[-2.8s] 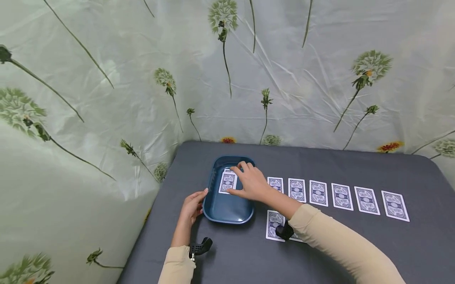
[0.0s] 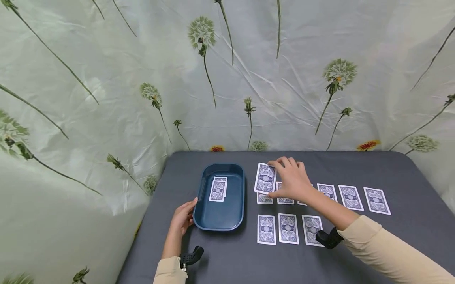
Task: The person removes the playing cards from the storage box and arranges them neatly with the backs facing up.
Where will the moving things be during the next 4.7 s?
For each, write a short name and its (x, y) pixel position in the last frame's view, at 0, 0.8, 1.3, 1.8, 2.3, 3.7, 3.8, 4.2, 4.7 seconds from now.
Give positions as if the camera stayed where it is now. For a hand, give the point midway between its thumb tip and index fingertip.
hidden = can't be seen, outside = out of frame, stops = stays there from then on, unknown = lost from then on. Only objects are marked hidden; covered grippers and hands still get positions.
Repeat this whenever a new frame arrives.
blue-backed playing card: (265, 179) (330, 183) (341, 227) (340, 230) (336, 234) stops
right hand: (266, 181) (330, 187) (341, 230) (339, 231) (308, 202) (213, 189) (213, 189) (213, 192) (214, 195)

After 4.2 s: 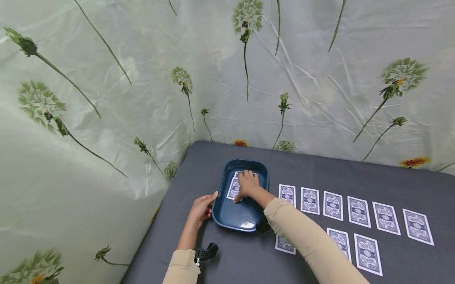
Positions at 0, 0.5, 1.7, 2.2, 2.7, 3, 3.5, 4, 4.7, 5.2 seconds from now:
blue-backed playing card: (235, 189) (235, 191) (352, 210) (402, 243) (395, 261) stops
right hand: (234, 189) (235, 191) (353, 213) (403, 248) (397, 266) (395, 264) (374, 232) (303, 197) (236, 185) (231, 179)

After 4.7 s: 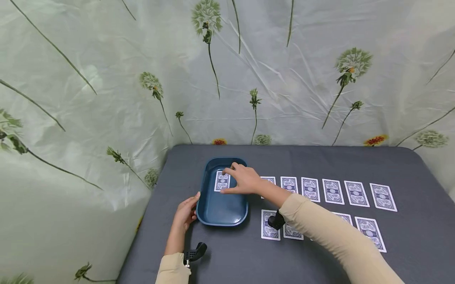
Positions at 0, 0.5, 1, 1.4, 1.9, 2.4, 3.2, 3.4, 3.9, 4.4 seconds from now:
blue-backed playing card: (223, 181) (221, 180) (221, 181) (220, 184) (218, 185) (237, 178) (355, 168) (377, 180) (403, 224) (403, 236)
right hand: (220, 184) (215, 179) (217, 182) (218, 183) (215, 184) (232, 180) (356, 173) (377, 184) (403, 227) (402, 239)

